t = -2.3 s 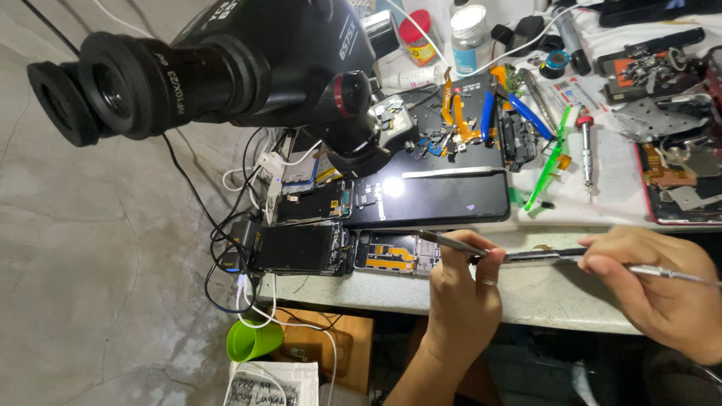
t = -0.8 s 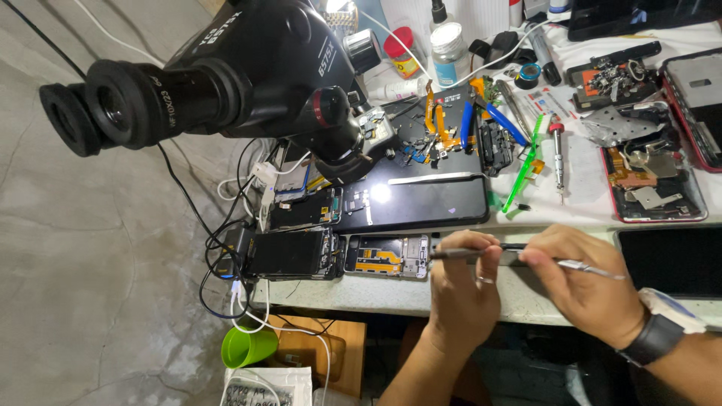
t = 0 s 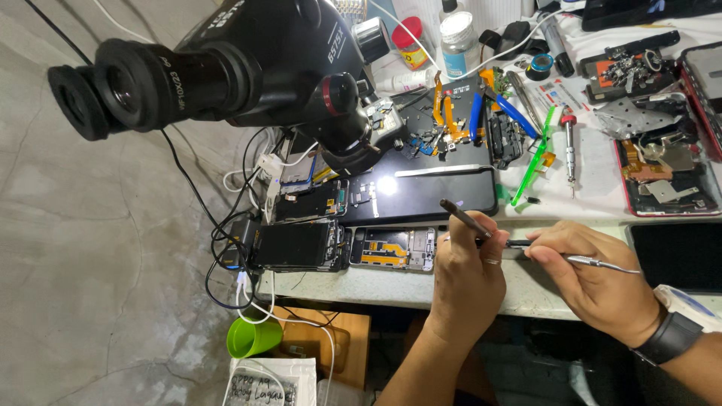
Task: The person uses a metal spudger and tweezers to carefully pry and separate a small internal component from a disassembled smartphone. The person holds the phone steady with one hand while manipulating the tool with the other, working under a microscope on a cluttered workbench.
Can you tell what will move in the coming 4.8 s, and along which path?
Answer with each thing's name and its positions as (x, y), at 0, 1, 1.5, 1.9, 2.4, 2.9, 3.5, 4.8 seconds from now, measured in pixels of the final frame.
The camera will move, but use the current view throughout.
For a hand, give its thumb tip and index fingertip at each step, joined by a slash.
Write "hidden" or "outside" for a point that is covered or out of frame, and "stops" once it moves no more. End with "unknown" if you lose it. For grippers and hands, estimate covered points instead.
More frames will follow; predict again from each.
dark metal tweezers: (467, 221) (468, 221) (470, 221) (472, 220) (472, 219) (447, 243) (464, 245) (469, 232)
silver metal spudger: (587, 261) (620, 243) (596, 262) (579, 274) (573, 255) (594, 249) (589, 255) (620, 248)
left hand: (501, 232)/(486, 222) (499, 232)/(484, 226) (502, 232)/(484, 224) (501, 234)/(486, 225) (504, 232)/(486, 222) (492, 239)/(474, 233) (504, 242)/(485, 235) (508, 240)/(489, 235)
right hand: (537, 253)/(537, 247) (570, 237)/(562, 247) (546, 256)/(550, 247) (531, 261)/(538, 253) (535, 250)/(543, 245) (548, 239)/(547, 244) (544, 246)/(544, 247) (570, 248)/(570, 253)

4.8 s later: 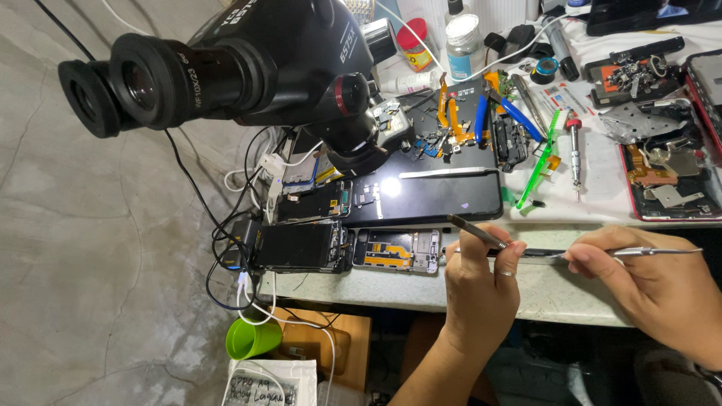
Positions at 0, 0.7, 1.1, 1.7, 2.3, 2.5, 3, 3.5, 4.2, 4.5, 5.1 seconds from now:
thin black smartphone: (526, 254) (523, 254) (528, 255) (536, 247) (540, 248) (534, 245) (534, 249) (530, 252) stops
dark metal tweezers: (479, 233) (482, 233) (482, 246) (490, 236) (499, 225) (503, 217) (504, 220) (509, 227) stops
silver metal spudger: (632, 251) (589, 279) (599, 257) (604, 259) (599, 265) (619, 250) (675, 220) (632, 255) (604, 308) (638, 281) (594, 317)
left hand: (520, 242)/(500, 238) (520, 243)/(502, 236) (520, 251)/(505, 245) (533, 241)/(515, 231) (538, 238)/(518, 225) (541, 232)/(523, 222) (541, 236)/(524, 226) (545, 244)/(527, 231) stops
right hand: (581, 251)/(580, 256) (553, 273)/(563, 264) (563, 265)/(575, 269) (566, 258)/(567, 248) (559, 263)/(569, 253) (578, 252)/(575, 253) (633, 223)/(618, 242) (593, 260)/(590, 254) (559, 293)/(572, 277) (590, 273)/(592, 256) (557, 297)/(569, 281)

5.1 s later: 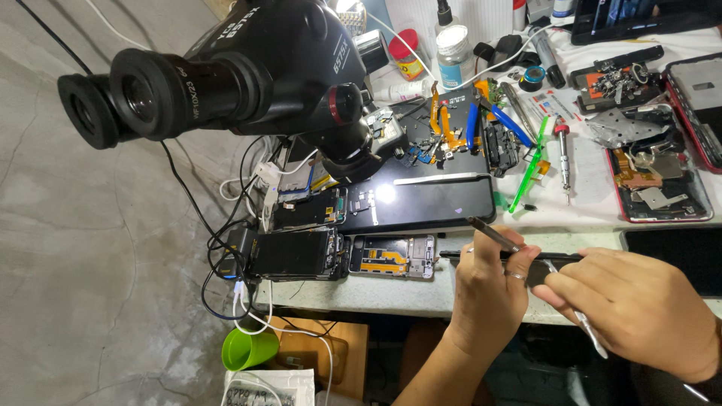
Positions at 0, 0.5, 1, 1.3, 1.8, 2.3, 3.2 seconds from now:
dark metal tweezers: (498, 236) (493, 234) (475, 243) (487, 244) (496, 217) stops
silver metal spudger: (582, 318) (592, 282) (605, 259) (602, 260) (599, 263) (674, 237) (632, 256)
left hand: (530, 248)/(512, 239) (530, 248)/(509, 235) (520, 251)/(500, 241) (528, 250)/(506, 239) (538, 236)/(518, 228) stops
right hand: (546, 299)/(557, 284) (553, 274)/(567, 268) (556, 259)/(567, 251) (559, 260)/(563, 250) (557, 261)/(566, 249) (666, 226)/(643, 238) (585, 256)/(585, 251)

